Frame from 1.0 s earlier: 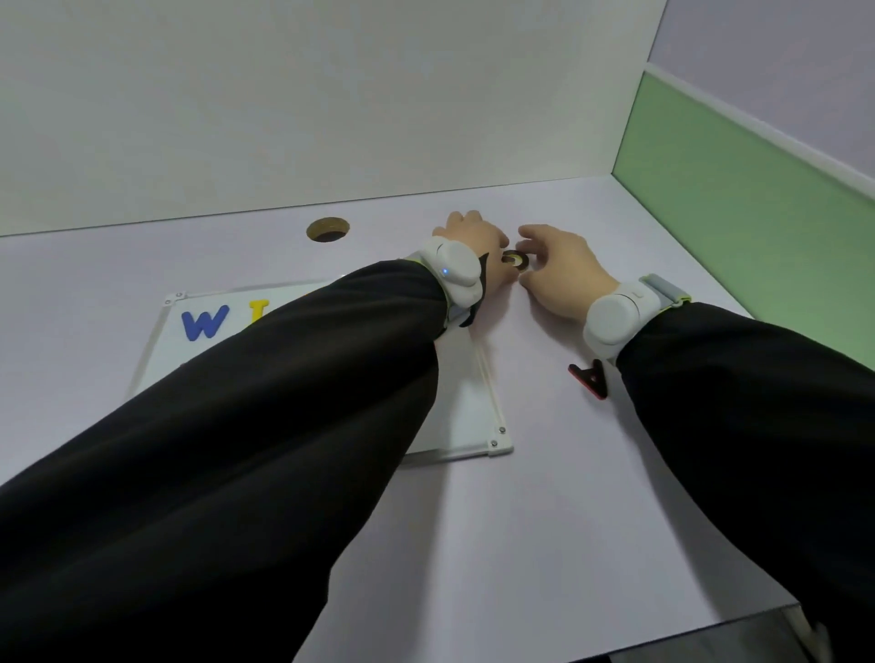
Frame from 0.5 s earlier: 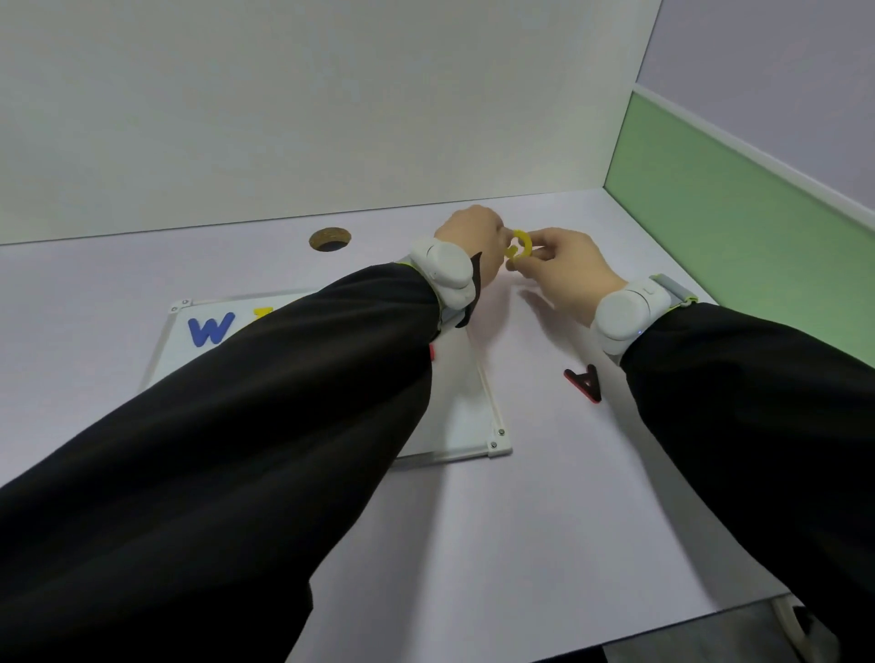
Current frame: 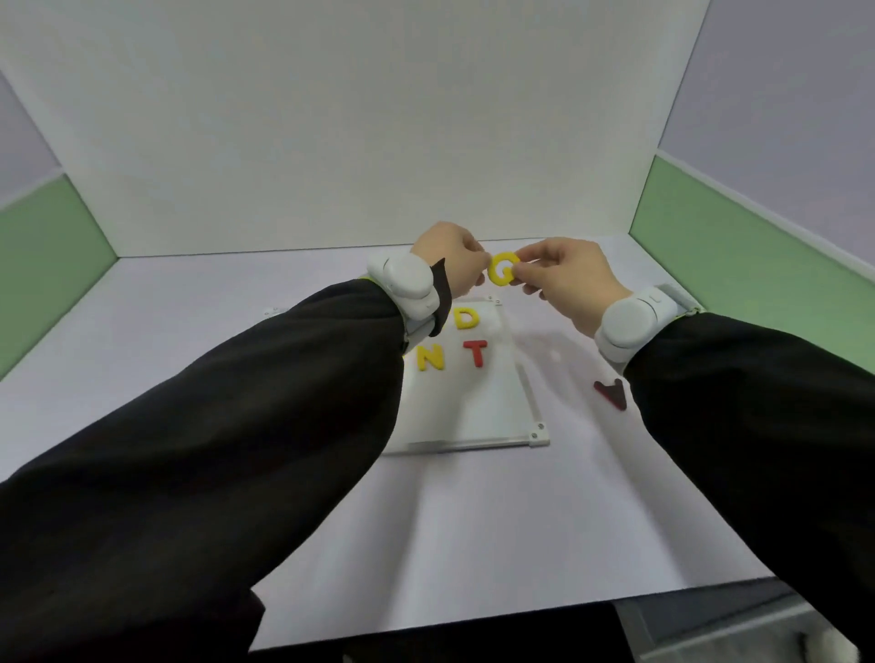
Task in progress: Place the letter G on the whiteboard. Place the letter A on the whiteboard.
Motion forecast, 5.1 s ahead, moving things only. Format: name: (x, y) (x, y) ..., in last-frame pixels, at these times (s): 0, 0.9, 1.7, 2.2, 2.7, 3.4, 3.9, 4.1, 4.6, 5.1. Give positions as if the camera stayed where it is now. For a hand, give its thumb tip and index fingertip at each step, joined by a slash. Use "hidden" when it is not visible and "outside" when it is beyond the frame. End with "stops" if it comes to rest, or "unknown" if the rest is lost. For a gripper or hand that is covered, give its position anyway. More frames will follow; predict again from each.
yellow magnetic letter G: (503, 269) (361, 382) (330, 414) (332, 419) stops
red magnetic letter A: (612, 394) (612, 394) (612, 394) (612, 394) (612, 394) (612, 394) (612, 394) (612, 394) (618, 391) (593, 372)
left hand: (482, 257)/(485, 267) (340, 371)/(349, 363) (316, 450)/(321, 433) (321, 461)/(332, 428) (322, 459)/(331, 429) (427, 442)/(426, 418) (551, 416)/(539, 409) (581, 408)/(569, 398) (614, 414)/(598, 384) (589, 390)/(575, 359)
right hand: (519, 269)/(518, 262) (367, 370)/(365, 369) (333, 396)/(335, 397) (338, 397)/(334, 399) (342, 402)/(335, 404) (419, 353)/(405, 356) (582, 353)/(555, 339) (598, 354)/(576, 344) (643, 381)/(607, 383) (591, 368)/(591, 375)

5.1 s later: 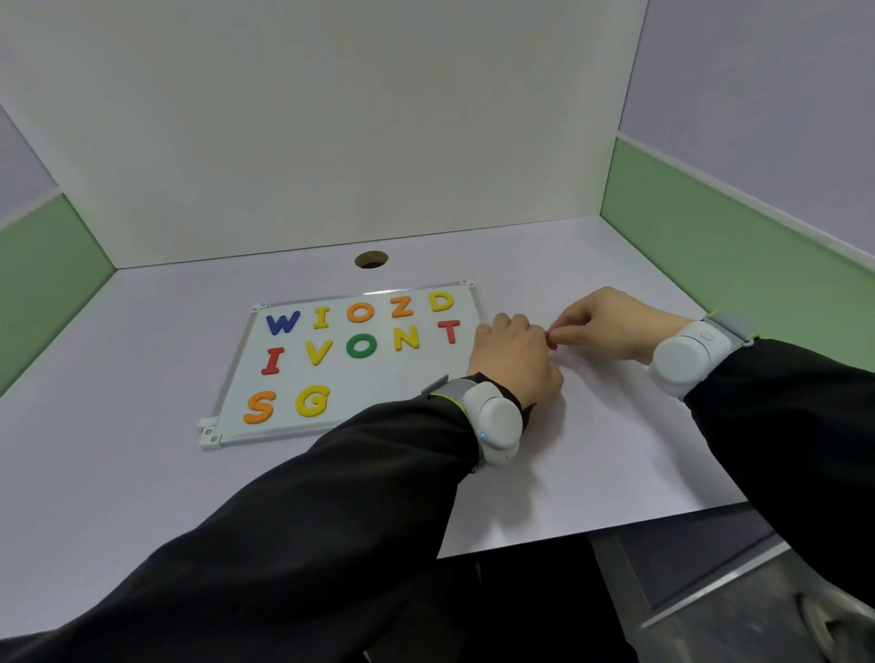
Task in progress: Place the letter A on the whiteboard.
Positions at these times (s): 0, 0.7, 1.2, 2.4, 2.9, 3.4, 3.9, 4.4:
red magnetic letter A: (552, 340) (446, 323) (389, 367) (365, 390) stops
left hand: (548, 357)/(536, 331) (433, 325)/(441, 311) (385, 393)/(389, 364) (381, 456)/(360, 415) stops
right hand: (550, 337)/(550, 344) (457, 316)/(447, 315) (397, 353)/(394, 346) (361, 376)/(358, 370) stops

